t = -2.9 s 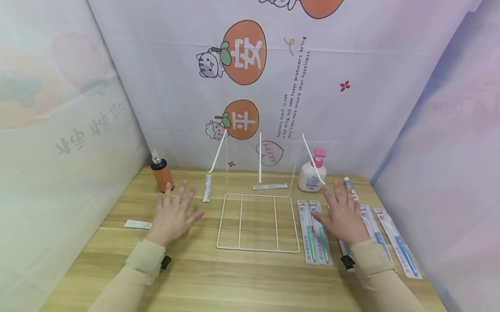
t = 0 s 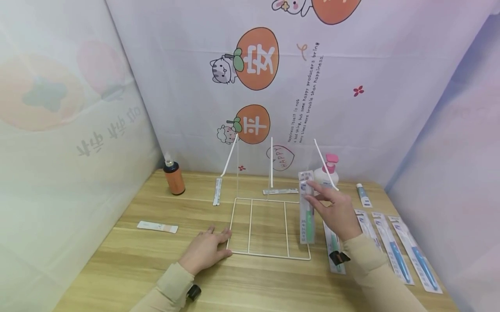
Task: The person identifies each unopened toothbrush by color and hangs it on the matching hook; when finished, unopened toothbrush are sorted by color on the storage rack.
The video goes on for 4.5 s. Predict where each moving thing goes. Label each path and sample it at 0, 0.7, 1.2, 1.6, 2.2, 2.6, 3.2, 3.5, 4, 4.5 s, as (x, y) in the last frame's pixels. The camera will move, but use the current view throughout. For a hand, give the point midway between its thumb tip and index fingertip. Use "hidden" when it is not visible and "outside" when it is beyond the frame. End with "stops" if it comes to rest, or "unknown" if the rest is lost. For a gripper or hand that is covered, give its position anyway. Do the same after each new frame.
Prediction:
packaged green toothbrush: (307, 208) (283, 213) (272, 215) (271, 200) (270, 178) (270, 170) (269, 168) stops
right hand: (312, 191) (290, 204) (278, 204) (277, 188) (277, 166) (277, 157) (275, 154) (275, 154) (276, 155) (282, 162)

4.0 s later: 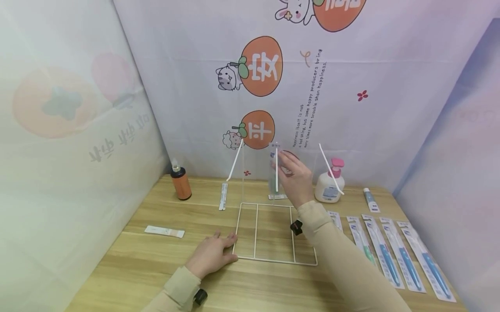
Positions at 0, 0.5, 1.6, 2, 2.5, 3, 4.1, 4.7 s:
packaged green toothbrush: (336, 223) (336, 223) (336, 223) (336, 223) (342, 245) (342, 244) (334, 218) (314, 217)
right hand: (280, 159) (287, 166) (342, 218) (342, 224) (339, 223) (340, 221) (336, 195) (309, 200)

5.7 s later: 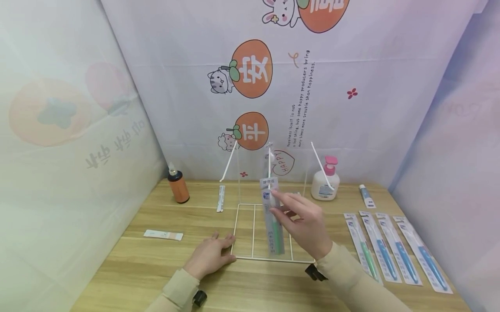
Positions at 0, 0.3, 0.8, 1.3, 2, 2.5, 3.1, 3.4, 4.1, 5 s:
packaged green toothbrush: (273, 216) (269, 206) (267, 188) (269, 180) (269, 180) (270, 180) (272, 180) (270, 176) stops
right hand: (277, 202) (275, 193) (275, 176) (275, 169) (276, 168) (277, 168) (277, 169) (279, 171) (315, 184) (356, 211)

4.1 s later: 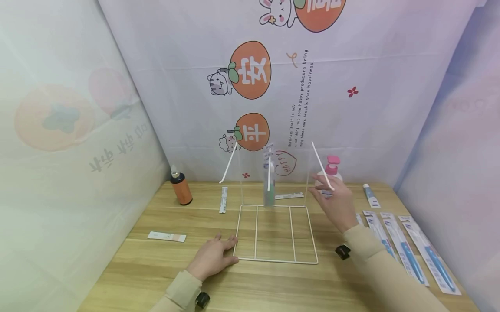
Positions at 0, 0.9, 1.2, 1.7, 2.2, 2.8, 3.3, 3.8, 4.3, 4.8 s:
packaged green toothbrush: (366, 247) (366, 247) (366, 247) (366, 247) (365, 246) (364, 239) (339, 226) (306, 222) (281, 222) (272, 221)
right hand: (316, 183) (359, 211) (363, 224) (362, 224) (361, 222) (362, 214) (343, 200) (311, 199) (288, 206) (276, 206)

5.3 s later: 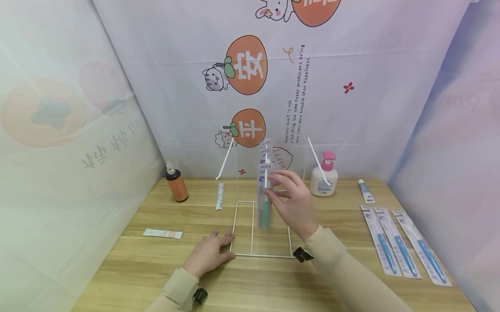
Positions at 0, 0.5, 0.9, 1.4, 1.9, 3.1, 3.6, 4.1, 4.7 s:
packaged green toothbrush: (265, 197) (265, 186) (264, 184) stops
right hand: (272, 185) (273, 176) (273, 175) (273, 175) (275, 176) (376, 197) (381, 211) (377, 216) (377, 217)

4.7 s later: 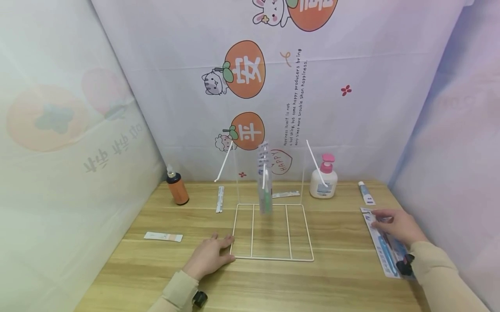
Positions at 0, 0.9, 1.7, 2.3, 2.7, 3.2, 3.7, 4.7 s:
packaged blue toothbrush: (380, 243) (379, 242) (363, 220) (340, 221) (327, 219) (319, 211) (309, 190) (304, 168)
right hand: (377, 219) (374, 218) (365, 196) (348, 203) (336, 205) (327, 199) (320, 179) (310, 155)

